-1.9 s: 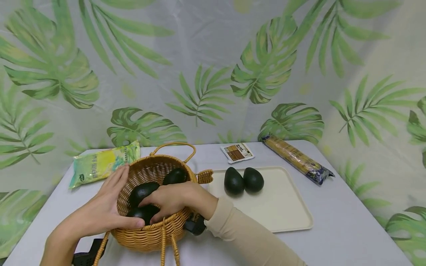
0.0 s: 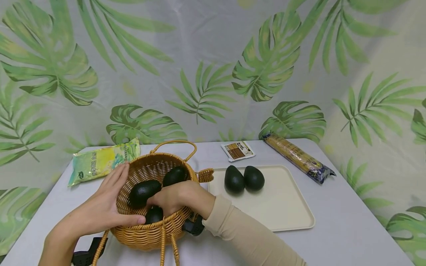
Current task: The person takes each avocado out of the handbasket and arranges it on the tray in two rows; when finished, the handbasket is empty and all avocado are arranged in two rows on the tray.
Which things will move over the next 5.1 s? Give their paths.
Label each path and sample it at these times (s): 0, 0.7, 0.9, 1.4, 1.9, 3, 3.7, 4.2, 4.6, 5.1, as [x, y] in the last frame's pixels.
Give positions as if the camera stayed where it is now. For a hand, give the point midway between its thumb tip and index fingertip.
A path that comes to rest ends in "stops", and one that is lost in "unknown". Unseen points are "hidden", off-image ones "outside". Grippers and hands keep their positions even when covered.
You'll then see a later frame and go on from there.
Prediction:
dark green avocado: [154, 215] [153, 215] [154, 215] [152, 214] [145, 207] [155, 194] [165, 192] [172, 190] [182, 187] [199, 183]
right hand: [158, 217] [155, 219] [157, 220] [154, 216] [146, 206] [156, 190] [168, 188] [176, 187] [188, 185] [203, 182]

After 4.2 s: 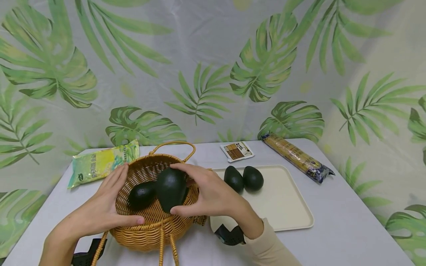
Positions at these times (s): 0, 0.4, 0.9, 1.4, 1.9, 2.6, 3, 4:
dark green avocado: [171, 190] [181, 187] [197, 183] [215, 179] [232, 170] [255, 163] [261, 162] [273, 171]
right hand: [175, 187] [187, 185] [202, 183] [220, 177] [235, 169] [258, 160] [263, 159] [274, 167]

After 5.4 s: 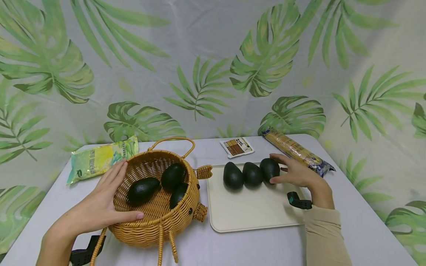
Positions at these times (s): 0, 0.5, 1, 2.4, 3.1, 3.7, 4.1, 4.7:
dark green avocado: [173, 177] [173, 177] [173, 177] [173, 177] [173, 177] [173, 177] [173, 177] [166, 184]
right hand: [272, 167] [271, 163] [266, 155] [217, 148] [183, 161] [163, 172] [159, 177] [165, 185]

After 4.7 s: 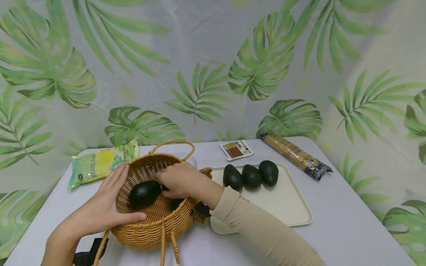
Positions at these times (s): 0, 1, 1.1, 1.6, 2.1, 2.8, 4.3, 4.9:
dark green avocado: [167, 186] hidden hidden hidden hidden [168, 194] [159, 193] [160, 197]
right hand: [166, 187] [171, 187] [170, 187] [171, 188] [174, 188] [172, 194] [157, 195] [159, 199]

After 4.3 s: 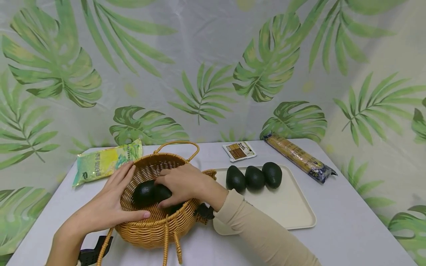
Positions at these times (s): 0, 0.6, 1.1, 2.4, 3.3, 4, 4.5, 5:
dark green avocado: [163, 193] [163, 197] [158, 190] [175, 186] [199, 191] [214, 184] [225, 182] [232, 180]
right hand: [161, 194] [163, 198] [156, 189] [177, 186] [198, 189] [214, 183] [225, 180] [232, 178]

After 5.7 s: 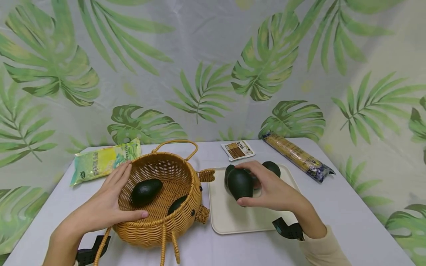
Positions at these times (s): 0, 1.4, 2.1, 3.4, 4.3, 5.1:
dark green avocado: [240, 185] [243, 204] [243, 208] stops
right hand: [239, 182] [242, 201] [242, 205] [240, 205] [244, 196] [237, 179]

